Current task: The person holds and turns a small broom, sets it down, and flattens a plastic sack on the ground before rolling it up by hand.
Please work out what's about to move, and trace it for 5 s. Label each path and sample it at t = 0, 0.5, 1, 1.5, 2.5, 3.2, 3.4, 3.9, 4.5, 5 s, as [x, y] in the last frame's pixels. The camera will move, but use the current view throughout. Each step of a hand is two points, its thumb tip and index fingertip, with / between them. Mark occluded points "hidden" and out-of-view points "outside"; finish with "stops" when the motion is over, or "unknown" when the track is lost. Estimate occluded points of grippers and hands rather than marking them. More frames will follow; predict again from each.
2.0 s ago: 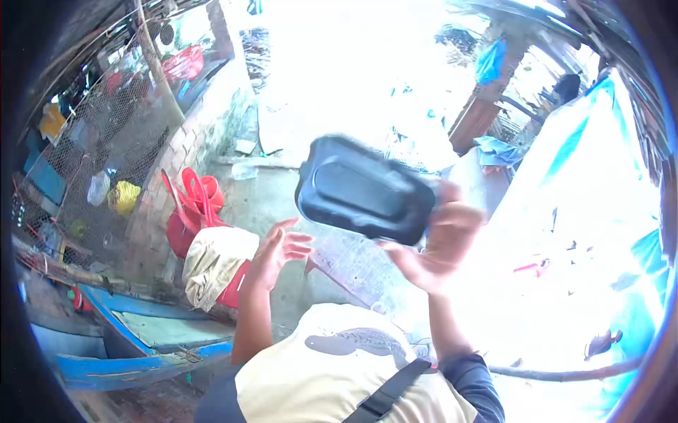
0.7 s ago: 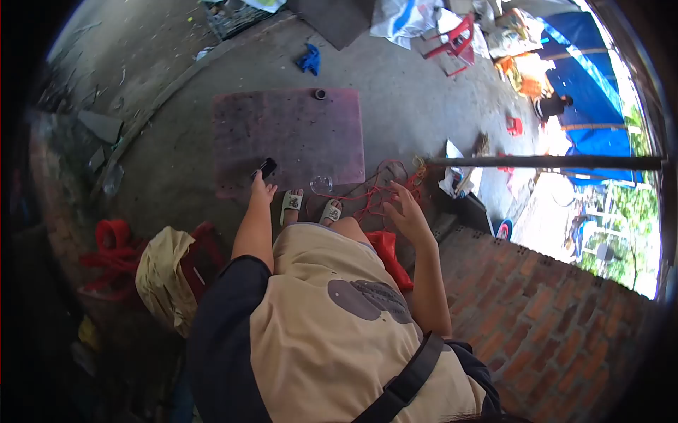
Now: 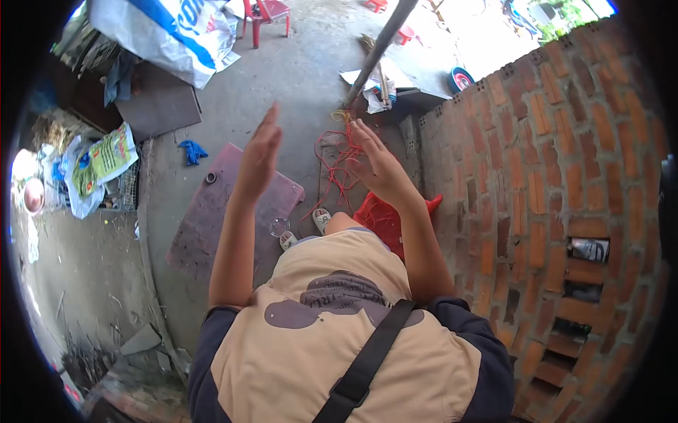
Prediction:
left hand: [280, 130]/[274, 106] [440, 98]/[434, 60] [437, 27]/[423, 2] outside unknown
right hand: [351, 163]/[354, 128] [432, 105]/[441, 76] [433, 41]/[430, 18] [397, 14]/outside outside outside outside outside [406, 39]/[400, 41] [409, 67]/[404, 69]

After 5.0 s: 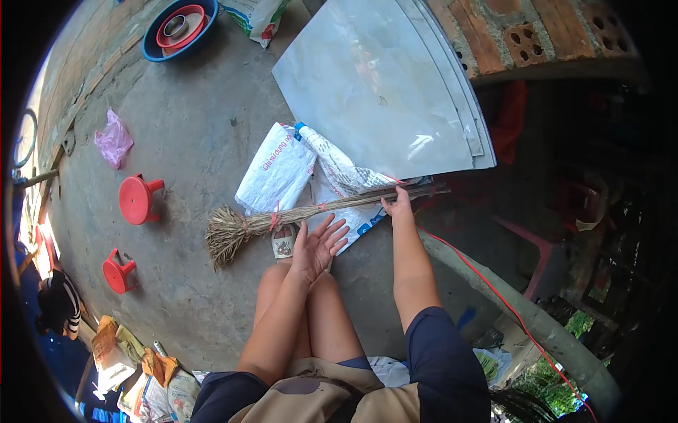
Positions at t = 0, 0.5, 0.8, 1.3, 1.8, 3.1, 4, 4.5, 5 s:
small straw broom: [323, 207] [307, 233] [239, 265] [81, 270] [60, 180] [41, 120] [56, 108] [100, 88] [106, 84]
left hand: [302, 220]/[334, 215] [271, 287]/[299, 278] [165, 363]/[184, 343] unknown
right hand: [397, 182]/[393, 187] [329, 282]/[348, 253] unknown

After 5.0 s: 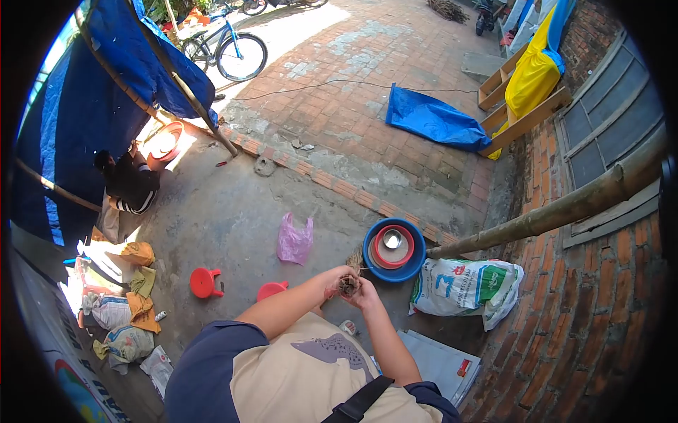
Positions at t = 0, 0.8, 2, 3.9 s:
small straw broom: [351, 277] [384, 299] [377, 367] [258, 408]
left hand: [357, 274]/[358, 279] [393, 315]/[393, 320] [371, 368]/[365, 371] [270, 410]/[267, 407]
right hand: [356, 276]/[345, 273] [389, 307]/[383, 302] [373, 360]/[370, 356] [272, 411]/[281, 413]

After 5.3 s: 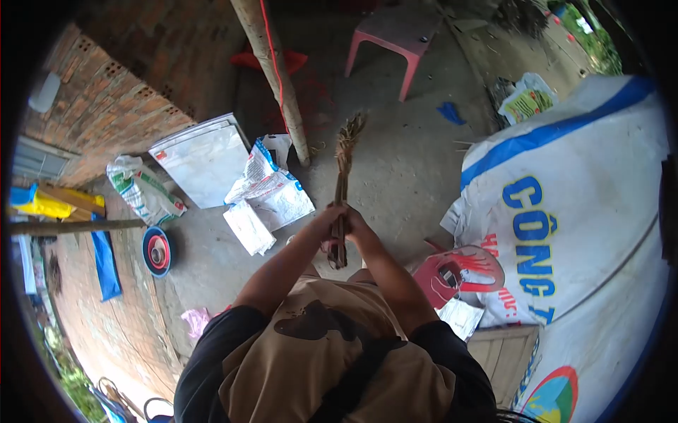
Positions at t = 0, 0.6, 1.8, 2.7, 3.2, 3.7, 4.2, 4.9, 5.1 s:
small straw broom: [342, 188] [304, 304] [311, 271] [423, 158] [369, 164] [298, 314] [212, 343] [174, 316] [168, 299]
left hand: [338, 210]/[341, 209] [317, 297]/[321, 299] [328, 257]/[339, 254] [420, 161]/[424, 164] [372, 168]/[377, 169] [281, 323]/[287, 321] [211, 354]/[212, 350] [167, 309]/[168, 308] [163, 298]/[164, 298]
right hand: [340, 199]/[331, 204] [313, 301]/[310, 308] [319, 254]/[317, 261] [419, 155]/[410, 162] [362, 166]/[361, 179] [286, 302]/[286, 312] [214, 338]/[222, 346] [180, 308]/[183, 312] [176, 293]/[177, 296]

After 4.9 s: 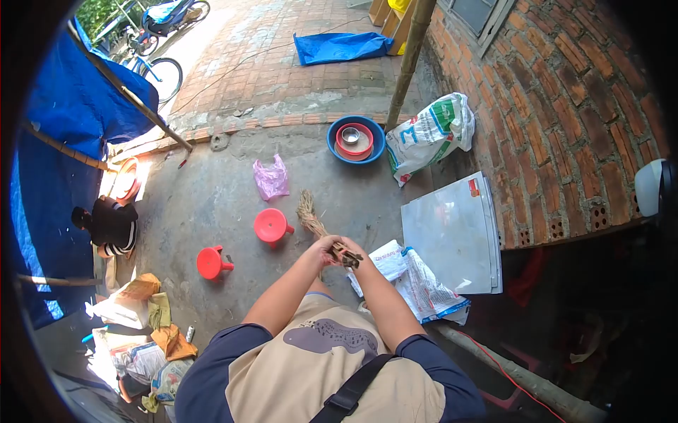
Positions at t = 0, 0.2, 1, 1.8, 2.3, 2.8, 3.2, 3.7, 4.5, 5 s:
small straw broom: [325, 236] [347, 223] [320, 143] [362, 123] [371, 124] [333, 183] [285, 314] [321, 382] [421, 395] [463, 411]
left hand: [344, 242]/[346, 245] [355, 231]/[356, 234] [332, 154]/[329, 153] [356, 134]/[353, 136] [358, 110]/[358, 113] [334, 194]/[332, 200] [280, 338]/[274, 347] [328, 381]/[322, 383] [434, 397]/[427, 397] [455, 420]/[453, 418]
right hand: [333, 237]/[328, 243] [350, 228]/[346, 229] [328, 145]/[323, 149] [358, 123]/[351, 125] [361, 116]/[355, 118] [320, 184]/[313, 182] [268, 331]/[263, 322] [332, 372]/[333, 363] [418, 384]/[420, 379] [459, 408]/[456, 406]

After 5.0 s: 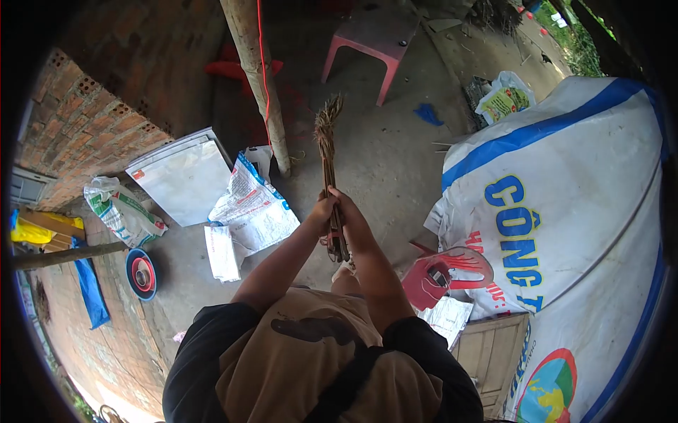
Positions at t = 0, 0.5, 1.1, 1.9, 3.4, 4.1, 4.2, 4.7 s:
small straw broom: [331, 182] [347, 191] [412, 95] [464, 59] [480, 19] [473, 2] [470, 8] [490, 6]
left hand: [338, 199]/[339, 199] [346, 192]/[353, 196] [405, 99]/[410, 100] [465, 57]/[471, 60] [482, 13]/[481, 13] outside/[481, 2] [476, 5]/[478, 9] [486, 3]/[488, 4]
right hand: [330, 187]/[323, 194] [357, 184]/[352, 192] [403, 103]/[400, 107] [462, 62]/[462, 66] [474, 22]/[471, 22] [470, 5]/[470, 7] [466, 12]/[466, 14] [486, 6]/[487, 10]

